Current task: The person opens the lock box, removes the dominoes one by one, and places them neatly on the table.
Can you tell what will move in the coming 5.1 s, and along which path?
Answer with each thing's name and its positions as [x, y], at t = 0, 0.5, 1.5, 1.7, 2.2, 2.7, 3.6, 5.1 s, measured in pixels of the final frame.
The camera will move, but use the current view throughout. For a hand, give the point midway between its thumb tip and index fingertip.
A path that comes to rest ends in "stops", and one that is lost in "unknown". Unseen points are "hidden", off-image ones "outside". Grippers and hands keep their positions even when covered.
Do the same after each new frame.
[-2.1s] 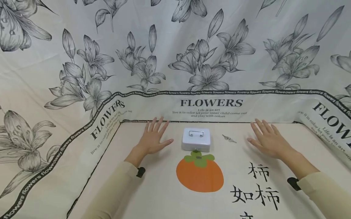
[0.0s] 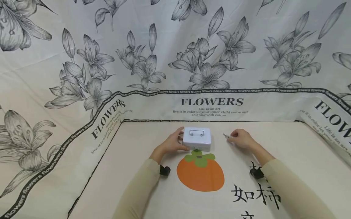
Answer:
small metal keys on a ring: [228, 137] [227, 138] [227, 137] [228, 135] [230, 133] [229, 134] [225, 138] [206, 146]
right hand: [235, 137] [234, 138] [233, 138] [233, 137] [235, 134] [235, 134] [229, 138] [212, 150]

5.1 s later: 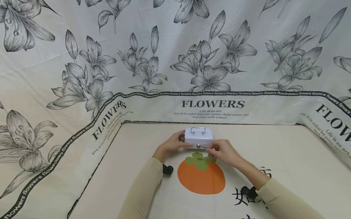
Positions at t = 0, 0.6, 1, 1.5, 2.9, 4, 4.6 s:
small metal keys on a ring: [207, 148] [203, 149] [202, 148] [200, 148] stops
right hand: [213, 152] [210, 152] [209, 151] [206, 151] stops

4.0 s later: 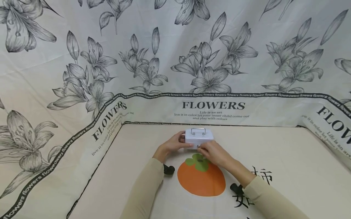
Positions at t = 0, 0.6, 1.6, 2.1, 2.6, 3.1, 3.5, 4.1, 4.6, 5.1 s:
small metal keys on a ring: [199, 148] [199, 148] [199, 148] [199, 151] [199, 151] [199, 151] [199, 156] stops
right hand: [204, 152] [204, 152] [205, 151] [205, 151] [204, 150] [205, 151] [211, 149] [216, 147] [217, 142] [215, 140]

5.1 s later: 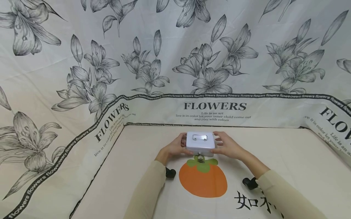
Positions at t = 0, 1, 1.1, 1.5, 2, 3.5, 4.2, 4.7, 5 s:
right hand: [217, 140] [213, 141] [213, 141] [213, 141] [213, 138] [215, 124] [215, 122] stops

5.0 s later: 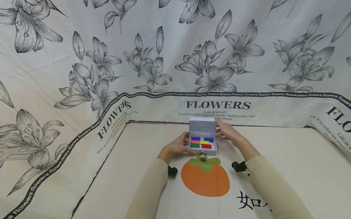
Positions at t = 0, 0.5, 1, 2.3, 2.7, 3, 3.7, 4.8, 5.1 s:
right hand: [220, 121] [223, 126] [221, 131] [212, 144] [212, 145] [210, 146] stops

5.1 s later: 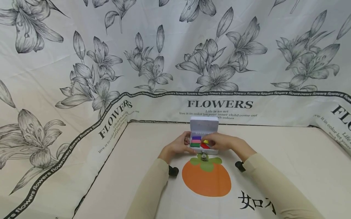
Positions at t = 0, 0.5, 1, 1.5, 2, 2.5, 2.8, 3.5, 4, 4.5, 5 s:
red domino: [205, 146] [205, 144] [206, 144] [206, 143] [203, 141] [207, 141] [211, 139] [224, 137] [230, 138] [229, 140] [228, 141]
right hand: [211, 146] [210, 144] [210, 143] [209, 144] [207, 142] [211, 141] [214, 140] [227, 139] [232, 139] [232, 142] [231, 142]

